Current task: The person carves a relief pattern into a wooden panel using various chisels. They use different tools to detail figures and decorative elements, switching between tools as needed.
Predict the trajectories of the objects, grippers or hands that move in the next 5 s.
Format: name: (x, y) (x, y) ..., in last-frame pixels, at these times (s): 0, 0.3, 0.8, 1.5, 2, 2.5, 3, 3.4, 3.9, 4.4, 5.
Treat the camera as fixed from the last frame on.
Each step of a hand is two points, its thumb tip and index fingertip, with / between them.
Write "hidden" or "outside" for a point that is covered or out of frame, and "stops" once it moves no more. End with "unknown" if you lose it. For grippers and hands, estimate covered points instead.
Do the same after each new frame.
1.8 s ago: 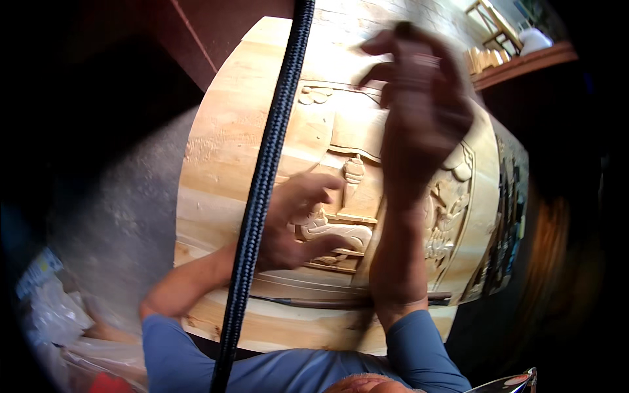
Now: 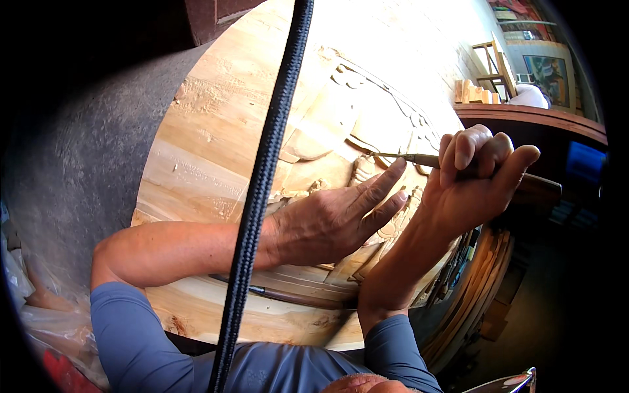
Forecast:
wooden-handled carving chisel: (467, 168) (464, 167) (464, 165) (462, 175) (474, 184) (464, 194) (460, 189) (457, 188) (460, 163) (470, 166) (465, 179)
left hand: (365, 228)/(405, 189) (367, 222)/(404, 187) (370, 224)/(404, 188) (373, 222)/(402, 193) (374, 236)/(408, 222) (367, 246)/(415, 193) (365, 244)/(409, 191) (365, 243)/(403, 192) (371, 232)/(414, 190) (373, 241)/(400, 221) (371, 214)/(409, 190)
right hand: (541, 160)/(486, 171) (541, 160)/(486, 172) (538, 152)/(482, 171) (526, 164)/(471, 181) (556, 213)/(504, 203) (546, 237)/(484, 216) (541, 219)/(478, 208) (537, 219)/(473, 208) (527, 143)/(473, 165) (538, 158)/(506, 172) (531, 166)/(490, 189)

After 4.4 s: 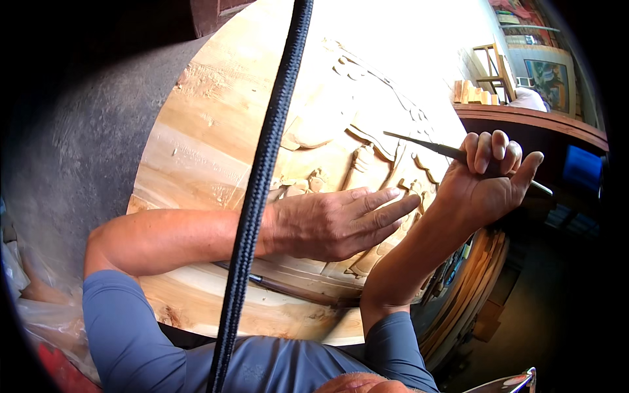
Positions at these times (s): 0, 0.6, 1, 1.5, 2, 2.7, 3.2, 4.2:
wooden-handled carving chisel: (470, 159) (465, 171) (461, 165) (481, 168) (493, 148) (468, 143) (464, 141) (462, 119)
left hand: (372, 232)/(399, 213) (369, 205)/(408, 181) (370, 206)/(406, 180) (370, 215)/(405, 194) (365, 225)/(394, 207) (357, 226)/(391, 204) (359, 225)/(389, 203) (360, 238)/(348, 147)
right hand: (537, 153)/(505, 166) (530, 160)/(489, 181) (520, 146)/(479, 170) (545, 184)/(491, 166) (552, 174)/(503, 125) (534, 140)/(482, 145) (525, 127)/(481, 118) (421, 120)/(437, 119)

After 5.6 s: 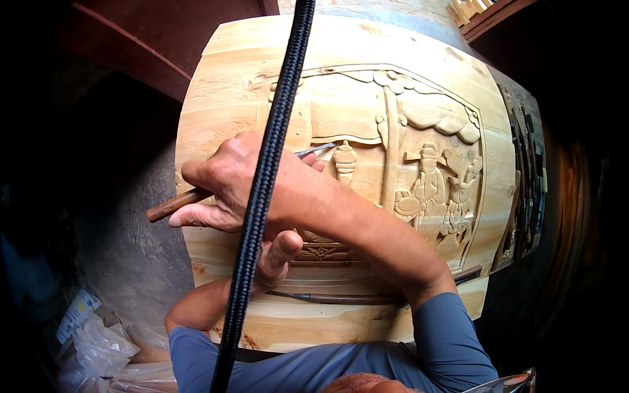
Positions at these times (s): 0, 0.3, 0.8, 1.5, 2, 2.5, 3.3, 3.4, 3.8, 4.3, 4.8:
wooden-handled carving chisel: (239, 177) (238, 167) (243, 161) (242, 165) (249, 165) (443, 124) (426, 127) (424, 126) (409, 123) (429, 104) (435, 115)
left hand: (301, 245)/(291, 152) (305, 238)/(288, 153) (298, 221)/(284, 149) (291, 226)/(298, 144) (301, 227)/(303, 174) (386, 263)/(374, 169) (385, 253)/(376, 163) (384, 253)/(376, 163) (384, 254)/(381, 167) (385, 260)/(399, 210) (384, 256)/(392, 215)
right hand: (177, 222)/(216, 190) (173, 200)/(216, 176) (176, 194)/(215, 170) (187, 196)/(218, 173) (189, 193)/(219, 173) (537, 84)/(456, 123) (509, 78)/(444, 130) (505, 76)/(441, 129) (462, 58)/(421, 119) (533, 51)/(477, 114) (508, 55)/(449, 120)

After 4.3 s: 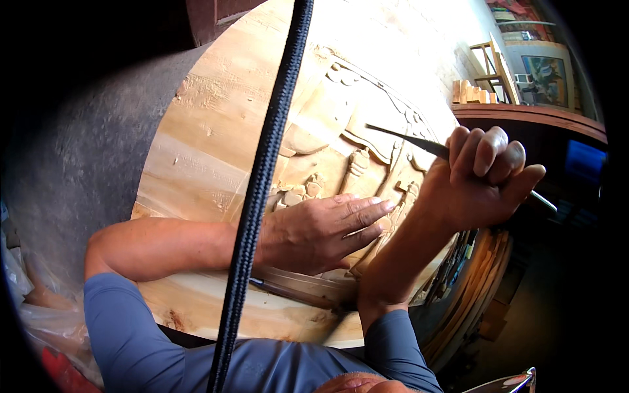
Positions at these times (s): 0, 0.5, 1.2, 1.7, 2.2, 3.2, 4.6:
wooden-handled carving chisel: (464, 161) (463, 169) (458, 169) (493, 180) (461, 118) (270, 111) (270, 113)
left hand: (350, 264)/(385, 224) (351, 261)/(374, 226) (348, 255)/(370, 225) (348, 262)/(361, 243) (362, 251)/(367, 205) (322, 195)/(313, 121) (349, 189)/(314, 126)
right hand: (541, 172)/(494, 184) (525, 164)/(473, 178) (501, 150)/(450, 175) (560, 189)/(513, 185) (445, 93)/(425, 103) (206, 105)/(247, 110) (203, 106)/(247, 111)

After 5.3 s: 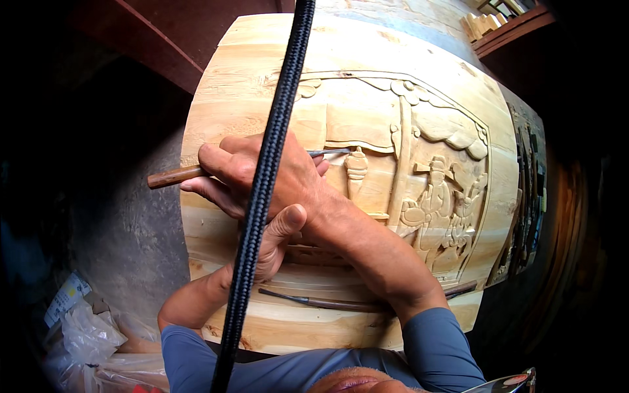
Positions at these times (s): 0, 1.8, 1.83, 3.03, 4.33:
wooden-handled carving chisel: (246, 163) (242, 134) (243, 133) (334, 51) (351, 52)
left hand: (298, 214)/(300, 149) (298, 203)/(285, 143) (297, 202)/(284, 143) (370, 252)/(363, 203) (362, 238)/(360, 221)
right hand: (193, 187)/(225, 172) (185, 142)/(223, 140) (185, 141)/(223, 139) (270, 25)/(288, 12) outside/(331, 43)

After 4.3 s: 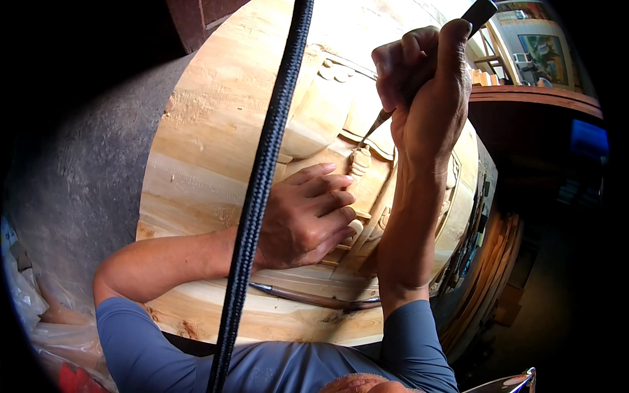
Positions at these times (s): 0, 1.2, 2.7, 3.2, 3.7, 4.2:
wooden-handled carving chisel: (427, 71) (456, 134) (429, 278) (413, 266) stops
left hand: (342, 232)/(348, 215) (349, 230)/(347, 215) (263, 175)/(276, 179) (255, 178)/(267, 175) (232, 187)/(245, 200) (203, 171)/(231, 174)
right hand: (475, 29)/(411, 53) (516, 108)/(462, 121) (478, 296)/(439, 268) (466, 272)/(424, 263) (463, 269)/(427, 262) (445, 260)/(421, 264)

